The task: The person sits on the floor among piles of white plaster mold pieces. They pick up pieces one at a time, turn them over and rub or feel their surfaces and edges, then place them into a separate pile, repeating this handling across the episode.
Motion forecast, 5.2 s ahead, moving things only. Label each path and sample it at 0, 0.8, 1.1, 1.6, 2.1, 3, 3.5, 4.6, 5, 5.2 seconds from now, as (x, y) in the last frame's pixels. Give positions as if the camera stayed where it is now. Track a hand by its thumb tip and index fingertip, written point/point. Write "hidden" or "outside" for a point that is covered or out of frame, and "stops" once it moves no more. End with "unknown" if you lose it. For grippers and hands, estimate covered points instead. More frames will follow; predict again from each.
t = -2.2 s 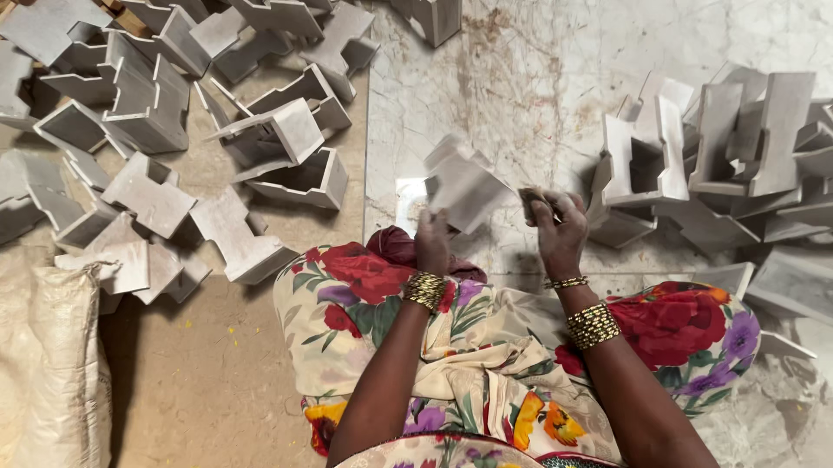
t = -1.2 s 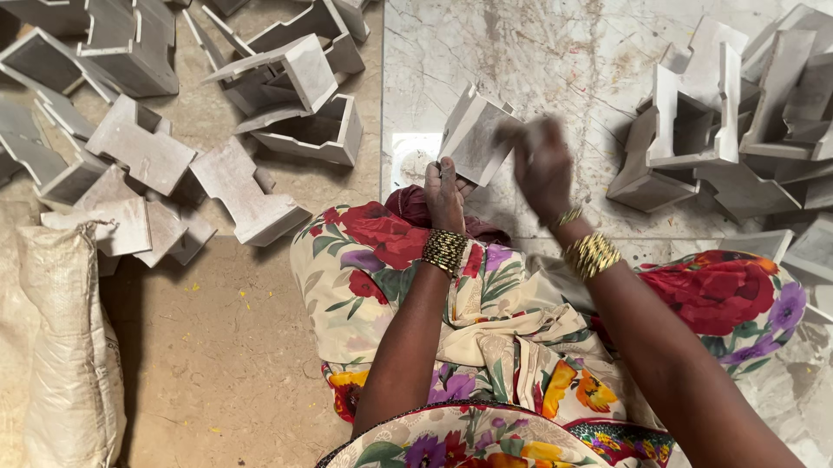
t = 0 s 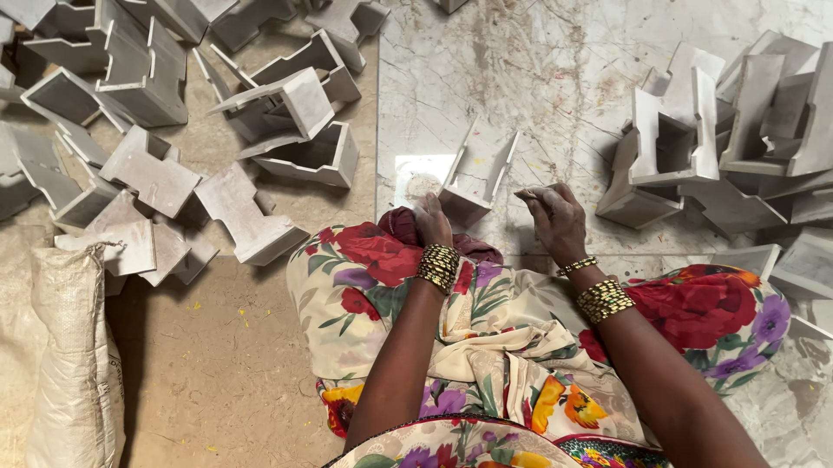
white U-shaped notched mold piece: (478, 172) (494, 180) (502, 176) (503, 178) (499, 178) (503, 174) (507, 180) (490, 180) (495, 186) (529, 177)
small folded piece of sandpaper: (527, 195) (526, 162) (524, 180) (502, 209) (526, 113) (473, 166) (502, 216) (548, 185) hidden hidden
left hand: (429, 180)/(426, 186) (501, 219)/(456, 176) (502, 220)/(459, 175) (500, 217)/(457, 175) (504, 219)/(462, 172) (501, 210)/(460, 170) (505, 214)/(467, 169) (442, 182)/(464, 179) (450, 179)/(481, 191) (463, 180)/(496, 187)
right hand: (530, 199)/(524, 189) (532, 168)/(521, 162) (524, 189)/(517, 183) (503, 223)/(497, 210) (524, 110)/(523, 106) (482, 165)/(473, 159) (523, 218)/(508, 216) (548, 191)/(544, 188) (537, 208)/(527, 206) (567, 202)/(555, 188)

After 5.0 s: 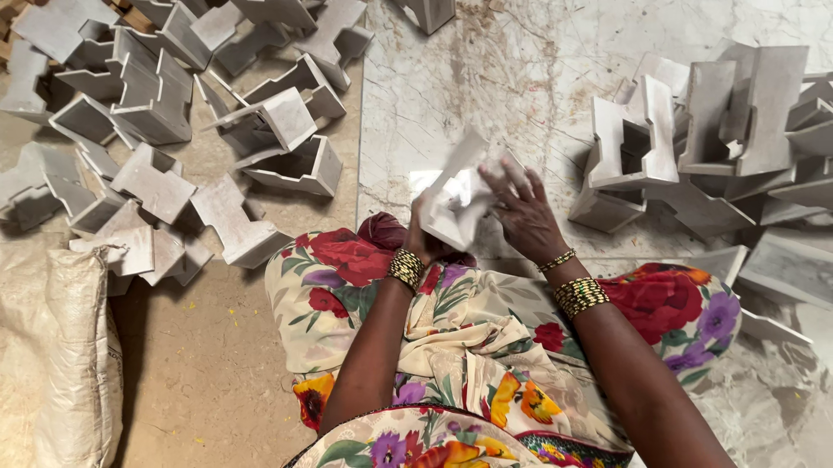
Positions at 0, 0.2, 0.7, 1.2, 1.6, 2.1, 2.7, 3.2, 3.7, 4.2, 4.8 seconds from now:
white U-shaped notched mold piece: (466, 192) (497, 183) (748, 123) (741, 135) (716, 137) stops
white U-shaped notched mold piece: (297, 168) (297, 168) (297, 168) (297, 168) (297, 168) (297, 168) (270, 146) (203, 145) (448, 162) stops
white U-shaped notched mold piece: (265, 126) (265, 126) (265, 126) (265, 126) (265, 126) (265, 126) (203, 128) (237, 152) (266, 172) stops
small folded piece of sandpaper: hidden hidden hidden hidden (604, 183) (483, 203) (493, 196) (489, 194) (518, 165) (450, 175) (467, 199)
left hand: (420, 185)/(455, 198) (430, 186)/(468, 194) (657, 214)/(637, 160) (641, 237)/(631, 168) (588, 218)/(569, 164) (341, 167)/(302, 152) (246, 167)/(245, 159) (209, 205)/(213, 180) (445, 186)/(442, 175) (453, 205)/(429, 185) (453, 201)/(432, 175)
right hand: (500, 212)/(492, 210) (527, 205)/(516, 192) (725, 180)/(714, 180) (687, 200)/(693, 195) (593, 197)/(599, 189) (487, 207)/(482, 202) (499, 198)/(494, 193) (494, 194)/(489, 192) (522, 169)/(522, 161) (456, 170)/(451, 164) (479, 205)/(463, 196)

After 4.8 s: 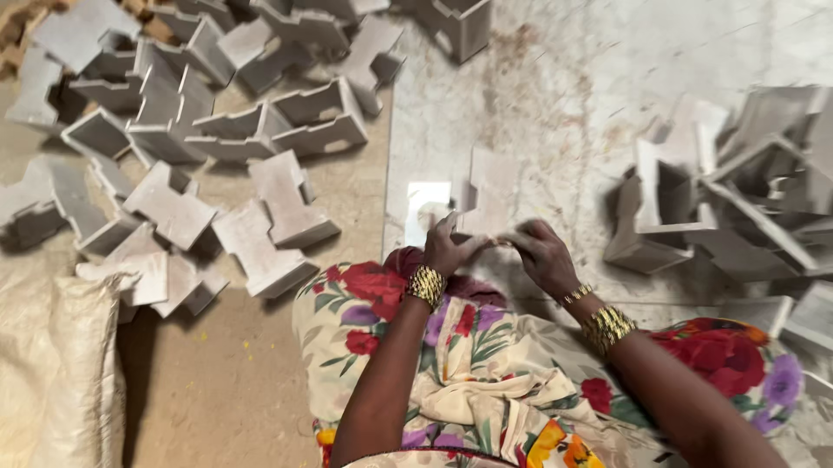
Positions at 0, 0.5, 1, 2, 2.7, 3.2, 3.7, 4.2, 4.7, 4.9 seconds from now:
white U-shaped notched mold piece: (487, 198) (500, 235) (502, 221) (514, 215) (504, 219) (506, 212) (520, 230) (501, 230) (524, 231) (520, 232)
small folded piece of sandpaper: (505, 239) (553, 213) (518, 215) (481, 209) (553, 250) (566, 234) (572, 227) (575, 219) (558, 225) (552, 227)
left hand: (487, 238)/(464, 209) (518, 283)/(468, 214) (508, 264)/(467, 208) (503, 259)/(466, 214) (499, 258)/(463, 212) (508, 265)/(519, 247) (517, 269)/(492, 240) (480, 214)/(477, 215) (496, 216)/(509, 218) (502, 221)/(504, 229)
right hand: (517, 246)/(502, 236) (561, 219)/(557, 205) (520, 225)/(517, 217) (486, 210)/(480, 205) (558, 257)/(547, 248) (574, 239)/(570, 226) (580, 232)/(576, 220) (581, 227)/(581, 213) (543, 239)/(540, 230) (554, 225)/(545, 228)

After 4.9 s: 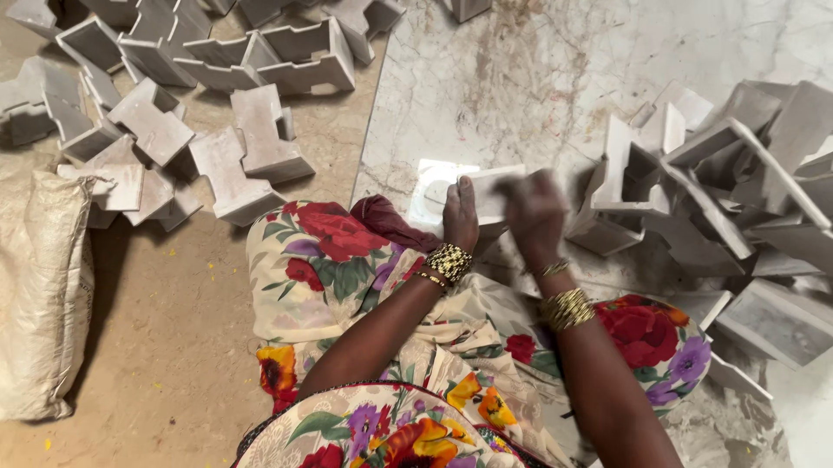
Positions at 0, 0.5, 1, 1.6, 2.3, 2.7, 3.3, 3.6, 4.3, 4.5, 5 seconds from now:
white U-shaped notched mold piece: (487, 198) (474, 188) (475, 182) (479, 187) (484, 179) (481, 187) (479, 190) (479, 198) (474, 197) (469, 191) (475, 197)
small folded piece of sandpaper: (505, 187) (496, 186) (526, 182) (500, 192) (500, 199) (455, 194) (439, 200) (438, 196) (467, 149) (467, 160) (468, 185)
left hand: (466, 180)/(471, 191) (465, 170)/(456, 162) (471, 166)/(464, 165) (482, 169)/(472, 164) (481, 216)/(476, 191) (474, 222)/(460, 199) (432, 192)/(428, 192) (439, 195)/(432, 192) (459, 149)/(472, 143) (491, 189)/(493, 189) (453, 185)/(461, 177)
right hand: (507, 186)/(499, 188) (505, 191)/(506, 179) (526, 190)/(526, 183) (510, 194)/(510, 184) (504, 199)/(504, 189) (512, 184)/(512, 180) (473, 203)/(493, 207) (485, 212)/(510, 186) (469, 241)/(503, 194) (475, 242)/(498, 203) (469, 237)/(499, 191)

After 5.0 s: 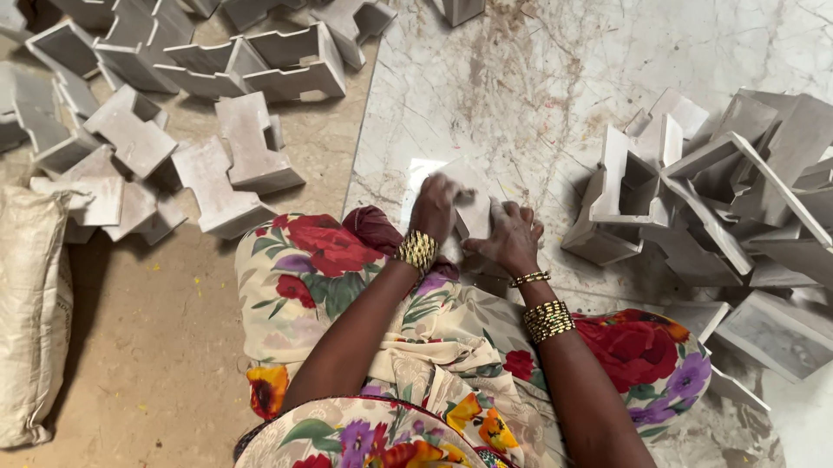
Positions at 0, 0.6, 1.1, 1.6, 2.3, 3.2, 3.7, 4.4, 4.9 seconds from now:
white U-shaped notched mold piece: (470, 208) (497, 174) (511, 174) (504, 173) (480, 183) (509, 193) (496, 194) (476, 203) (475, 208)
small folded piece of sandpaper: (463, 195) (460, 191) (481, 216) (477, 181) (469, 122) (460, 195) (445, 167) (444, 199) (480, 207)
left hand: (448, 195)/(456, 187) (467, 198)/(456, 186) (478, 226)/(477, 216) (467, 195)/(477, 177) (455, 134)/(455, 118) (466, 200)/(457, 192) (447, 175)/(434, 170) (452, 206)/(435, 196) (472, 217)/(465, 205)
right hand: (465, 248)/(495, 202) (538, 205)/(506, 189) (557, 199)/(515, 187) (562, 196)/(512, 181) (537, 202)/(495, 190) (555, 209)/(509, 187) (543, 205)/(494, 188) (477, 198)/(490, 202) (485, 211)/(476, 212)

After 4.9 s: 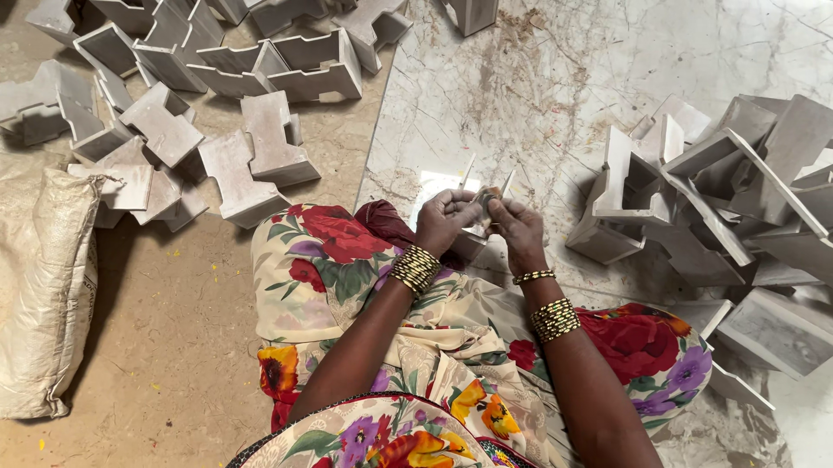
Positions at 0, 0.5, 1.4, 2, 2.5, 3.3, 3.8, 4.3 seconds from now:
white U-shaped notched mold piece: (482, 202) (476, 206) (469, 200) (479, 198) (479, 199) (465, 184) (467, 194) (472, 219)
small folded piece of sandpaper: (487, 200) (531, 166) (495, 200) (461, 184) (455, 225) (538, 204) (456, 212) (461, 244)
left hand: (479, 209)/(472, 198) (489, 249)/(427, 190) (481, 247)/(440, 196) (488, 246)/(438, 191) (484, 248)/(433, 185) (451, 211)/(448, 219) (438, 200)/(451, 209) (444, 202)/(447, 200)
right hand: (492, 204)/(483, 206) (532, 172)/(526, 164) (505, 200)/(489, 203) (465, 195)/(457, 188) (466, 233)/(452, 220) (545, 215)/(538, 204) (461, 222)/(462, 206) (463, 257)/(465, 239)

